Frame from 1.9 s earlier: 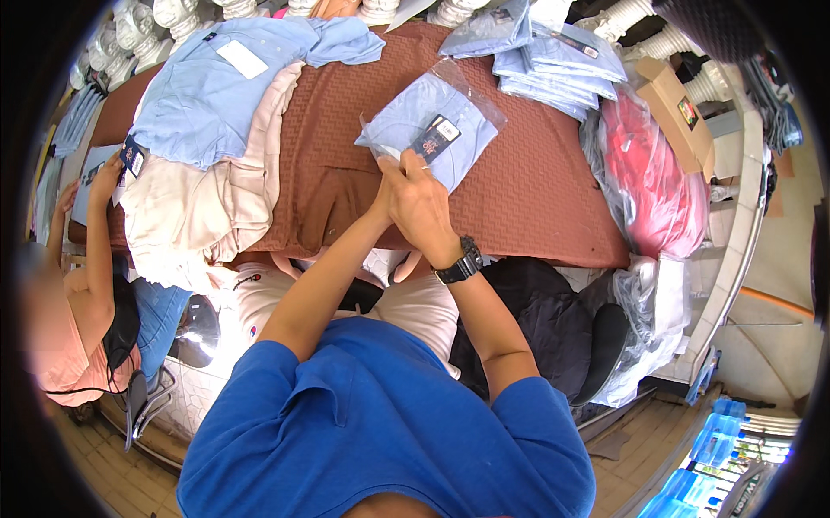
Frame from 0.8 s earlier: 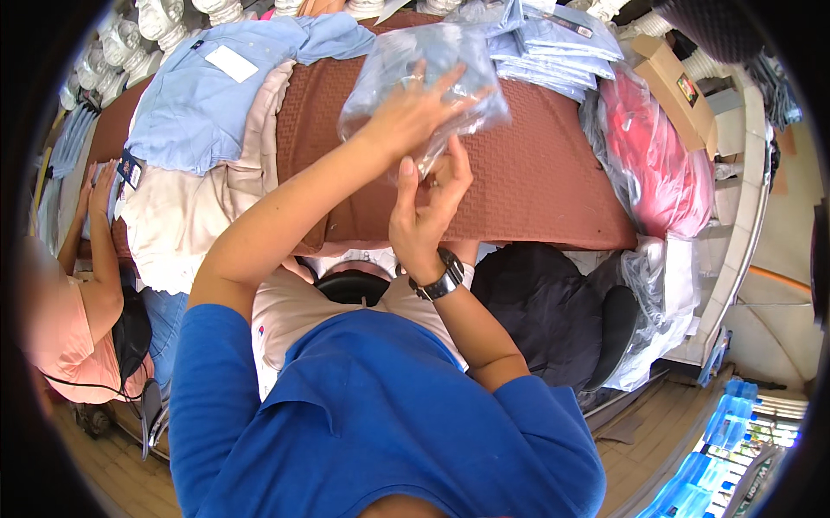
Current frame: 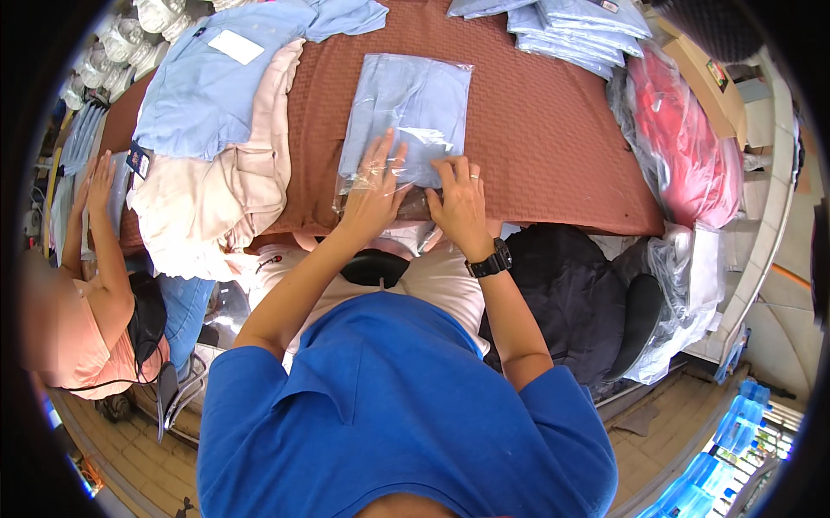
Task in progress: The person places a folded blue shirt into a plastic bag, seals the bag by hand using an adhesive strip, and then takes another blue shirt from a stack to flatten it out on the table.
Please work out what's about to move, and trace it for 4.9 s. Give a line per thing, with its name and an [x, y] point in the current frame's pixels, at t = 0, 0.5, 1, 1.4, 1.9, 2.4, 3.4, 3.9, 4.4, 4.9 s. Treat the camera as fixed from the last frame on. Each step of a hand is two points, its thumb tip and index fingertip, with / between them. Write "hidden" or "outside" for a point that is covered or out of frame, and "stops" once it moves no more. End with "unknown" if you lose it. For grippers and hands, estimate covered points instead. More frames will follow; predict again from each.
left hand: [410, 185]/[400, 140] [393, 183]/[413, 149] [414, 190]/[419, 152] [409, 188]/[385, 140] [361, 207]/[374, 179] [397, 195]/[411, 181] [389, 188]/[406, 173] [350, 180]/[354, 174] [409, 122]/[415, 92] [401, 104]/[400, 81]
right hand: [434, 192]/[435, 160] [442, 192]/[443, 171] [451, 200]/[451, 193] [429, 154]/[435, 126] [436, 218]/[435, 172] [459, 206]/[459, 184] [458, 210]/[478, 176] [466, 182]/[475, 153] [422, 103]/[431, 77] [417, 114]/[425, 88]

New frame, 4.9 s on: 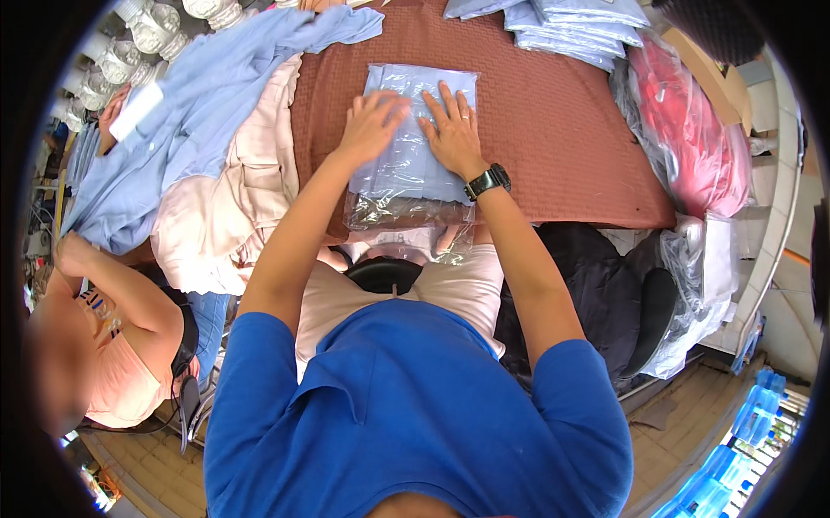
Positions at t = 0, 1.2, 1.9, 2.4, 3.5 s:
left hand: [401, 110]/[398, 86] [362, 99]/[362, 94] [357, 235]/[349, 195] [381, 205]/[364, 194] [364, 205]/[364, 199]
right hand: [418, 119]/[423, 92] [449, 127]/[457, 97] [424, 240]/[415, 213] [426, 222]/[426, 209] [487, 207]/[480, 200]

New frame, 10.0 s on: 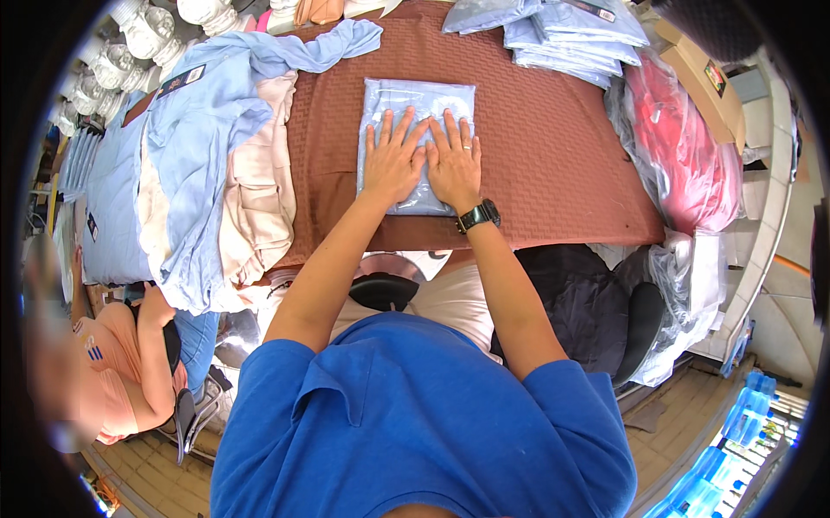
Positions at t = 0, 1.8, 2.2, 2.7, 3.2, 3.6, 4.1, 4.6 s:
folded blue shirt in clear plastic bag: [416, 145] [415, 150] [415, 147] [417, 149] [418, 148] [416, 147] [418, 144] [454, 79]
left hand: [421, 148]/[427, 120] [414, 113]/[411, 87] [413, 114]/[410, 88] [418, 127]/[422, 101] [404, 107]/[396, 81] [358, 95]/[346, 79] [369, 186]/[352, 177] [356, 125]/[339, 110]
right hand: [432, 146]/[435, 119] [423, 113]/[429, 88] [425, 114]/[432, 89] [421, 137]/[425, 110] [437, 104]/[452, 83] [459, 100]/[472, 84] [406, 223]/[409, 178] [483, 69]/[486, 51]

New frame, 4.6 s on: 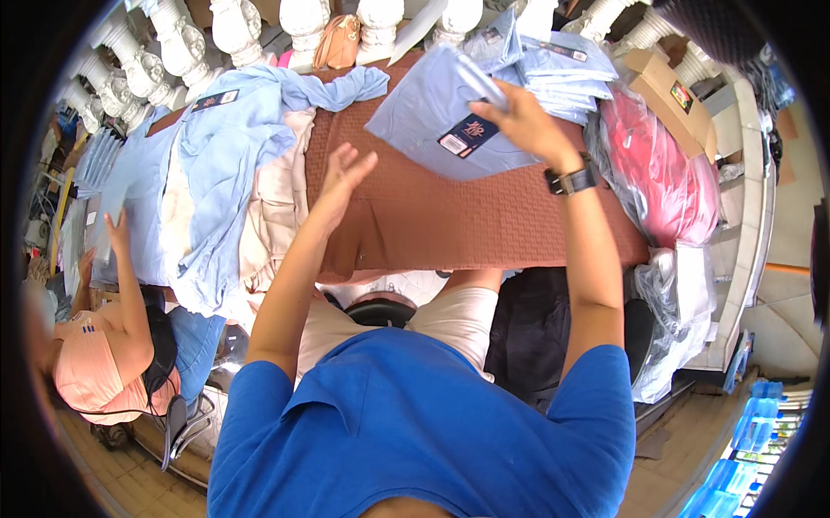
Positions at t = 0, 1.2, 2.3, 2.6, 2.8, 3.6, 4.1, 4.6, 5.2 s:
folded blue shirt in clear plastic bag: [451, 119] [443, 197] [448, 196] [443, 199] [445, 202] [481, 205] [498, 208] [579, 98] [571, 51]
left hand: [369, 156]/[353, 145] [425, 193]/[427, 169] [433, 184]/[429, 164] [417, 157]/[413, 145] [413, 162]/[409, 150] [421, 200]/[406, 193] [454, 227]/[452, 232] [383, 228]/[377, 222] [384, 231]/[379, 227]
right hand: [474, 108]/[476, 95] [436, 195]/[447, 170] [446, 186]/[463, 162] [445, 231]/[448, 230] [434, 251]/[426, 262] [521, 246]/[531, 252] [504, 237]/[496, 227] [593, 113]/[589, 105] [578, 68]/[590, 73]

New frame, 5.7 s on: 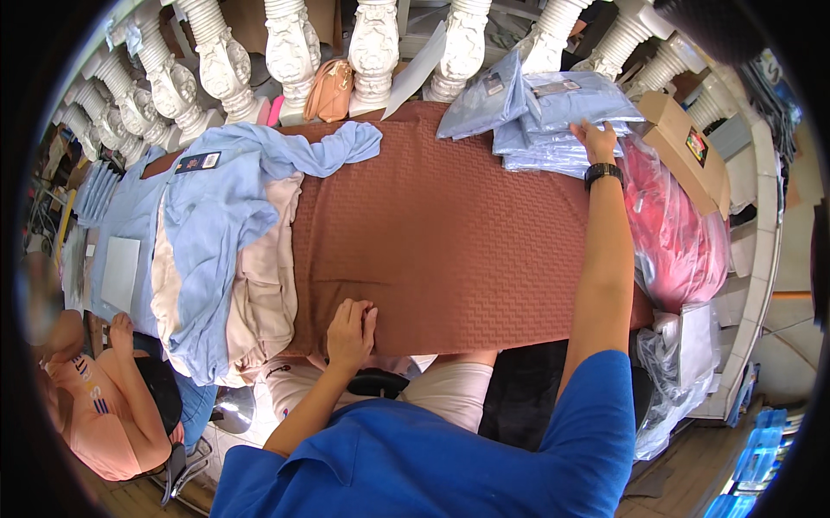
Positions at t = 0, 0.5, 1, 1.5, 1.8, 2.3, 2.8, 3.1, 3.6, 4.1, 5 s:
unfolded light blue shirt with tag: [220, 208] [220, 208] [210, 206] [312, 235] [367, 253] [362, 228] [362, 236] [369, 235] [368, 239] [361, 250] [386, 200]
left hand: [374, 312]/[369, 307] [349, 303]/[346, 295] [235, 219]/[226, 216] [206, 203]/[213, 196] [188, 159]/[220, 135] [316, 115]/[311, 113] [379, 321]/[365, 301] [329, 284]/[320, 267] [341, 272]/[329, 260] [315, 233]/[319, 230] [263, 225]/[269, 212]
right hand: [581, 120]/[603, 121] [481, 203]/[489, 196] [342, 266]/[352, 234] [336, 273]/[349, 194] [420, 254]/[469, 210] [457, 216]/[450, 204] [401, 262]/[403, 248] [403, 230]/[407, 213] [370, 233]/[362, 217] [371, 212]/[358, 201] [567, 63]/[577, 58]

